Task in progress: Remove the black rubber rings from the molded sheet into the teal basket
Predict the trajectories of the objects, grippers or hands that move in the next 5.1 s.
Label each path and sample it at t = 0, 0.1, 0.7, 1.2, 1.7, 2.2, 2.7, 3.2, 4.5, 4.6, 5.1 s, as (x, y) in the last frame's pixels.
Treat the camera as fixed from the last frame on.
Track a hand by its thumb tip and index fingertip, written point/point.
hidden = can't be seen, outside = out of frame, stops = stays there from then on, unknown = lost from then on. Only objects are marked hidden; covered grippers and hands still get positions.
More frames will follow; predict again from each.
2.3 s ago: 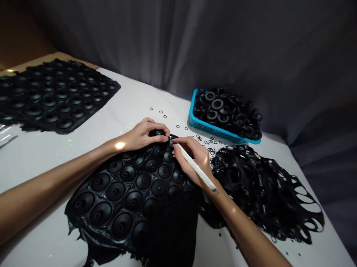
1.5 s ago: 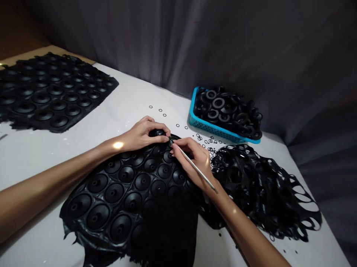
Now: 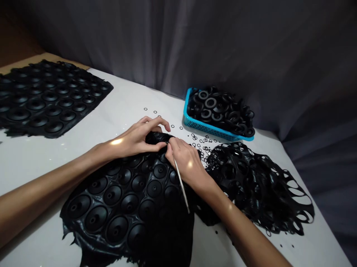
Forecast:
slim white hand tool: (181, 182) (180, 184) (196, 181) (209, 177) (197, 185) (202, 176) (191, 173) (191, 172) (187, 184) (186, 183) (199, 180)
left hand: (165, 143)/(168, 132) (165, 144)/(168, 133) (166, 149)/(171, 146) (160, 148)/(167, 138) (164, 145)/(170, 134) (164, 143)/(168, 141) (164, 144)/(167, 142) (166, 145)/(168, 143) (167, 150)/(168, 150) (168, 151)/(168, 151) (174, 148)/(171, 148)
right hand: (169, 144)/(168, 151) (171, 145)/(168, 152) (176, 147)/(177, 158) (185, 142)/(176, 151) (176, 148)/(168, 136) (173, 149)/(177, 152) (171, 154)/(172, 147) (171, 153)/(170, 150) (173, 148)/(169, 153) (173, 149)/(170, 155) (179, 145)/(180, 156)

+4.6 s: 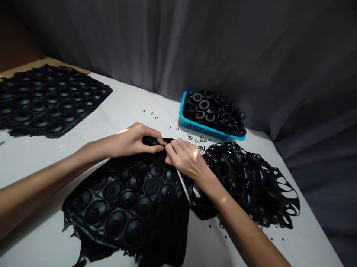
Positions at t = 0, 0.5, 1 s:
slim white hand tool: (181, 179) (193, 176) (195, 165)
right hand: (169, 148)/(166, 154) (174, 143)/(175, 154) (183, 137)/(183, 147)

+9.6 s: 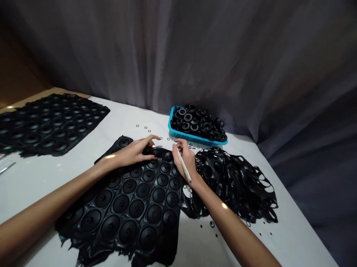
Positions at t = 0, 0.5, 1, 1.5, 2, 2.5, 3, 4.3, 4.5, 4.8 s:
slim white hand tool: (183, 163) (174, 176) (173, 172) (173, 174) (173, 176) (169, 181) (167, 184) (180, 184) (178, 176) (177, 171)
left hand: (158, 157)/(160, 143) (156, 155)/(158, 151) (155, 156)/(159, 153) (156, 155)/(156, 156) (156, 156)/(155, 158) (156, 156)/(159, 154) (156, 156)/(156, 156) (156, 156)/(157, 156) (156, 155)/(154, 158) (156, 155)/(154, 157)
right hand: (175, 147)/(173, 143) (159, 158)/(156, 157) (161, 157)/(161, 157) (158, 159)/(156, 162) (158, 159)/(156, 164) (158, 157)/(159, 159) (160, 156)/(159, 158) (166, 153)/(163, 146) (162, 156)/(161, 151) (158, 158)/(162, 158)

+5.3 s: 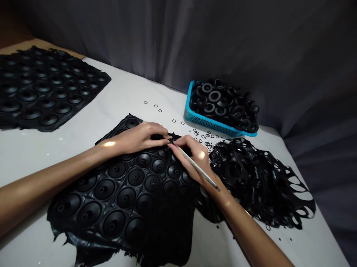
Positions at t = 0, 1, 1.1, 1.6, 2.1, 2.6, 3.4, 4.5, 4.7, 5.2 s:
slim white hand tool: (195, 165) (190, 174) (191, 174) (213, 165) (226, 173) (223, 171) (210, 173) (203, 176) (199, 180) (202, 183)
left hand: (169, 141)/(167, 143) (171, 143)/(166, 145) (170, 143)/(167, 144) (169, 144)/(170, 142) (184, 148)/(186, 139) (184, 147)/(186, 144) (188, 147)/(182, 147) (188, 148)/(182, 149) stops
right hand: (173, 146)/(176, 149) (172, 142)/(170, 148) (174, 141)/(171, 148) (193, 132)/(185, 142) (219, 149)/(212, 137) (194, 150)/(194, 153) (194, 150)/(193, 148) (189, 150)/(188, 151) stops

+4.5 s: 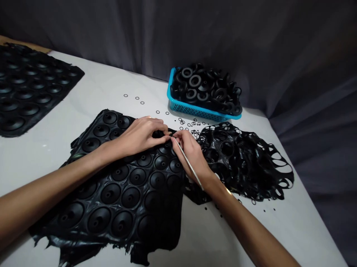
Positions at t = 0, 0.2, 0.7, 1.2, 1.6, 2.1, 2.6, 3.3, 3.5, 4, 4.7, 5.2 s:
black molded rubber sheet: (118, 185) (119, 186) (119, 185) (120, 186) (121, 184) (120, 187) (121, 185) (123, 185) (123, 185) (123, 186) (122, 185) (128, 188)
slim white hand tool: (189, 163) (186, 167) (190, 170) (195, 166) (209, 155) (211, 160) (209, 160) (208, 166) (208, 166) (202, 171) (200, 173) (200, 166)
left hand: (171, 137)/(167, 139) (170, 138)/(170, 137) (171, 139)/(169, 139) (171, 139)/(172, 138) (169, 139)/(175, 127) (182, 142)/(182, 132) (182, 144)/(185, 141) (184, 140)/(183, 141) (185, 140)/(182, 142) (185, 143)/(184, 143) (186, 144)/(180, 144) (185, 144)/(179, 142)
right hand: (173, 139)/(172, 140) (171, 139)/(171, 141) (173, 138)/(171, 142) (178, 136)/(177, 144) (194, 132)/(189, 138) (190, 141)/(192, 139) (190, 143)/(191, 141) (189, 146)/(188, 146) (190, 146)/(187, 147) (186, 145)/(186, 145) (186, 143)/(182, 147) (187, 143)/(187, 148)

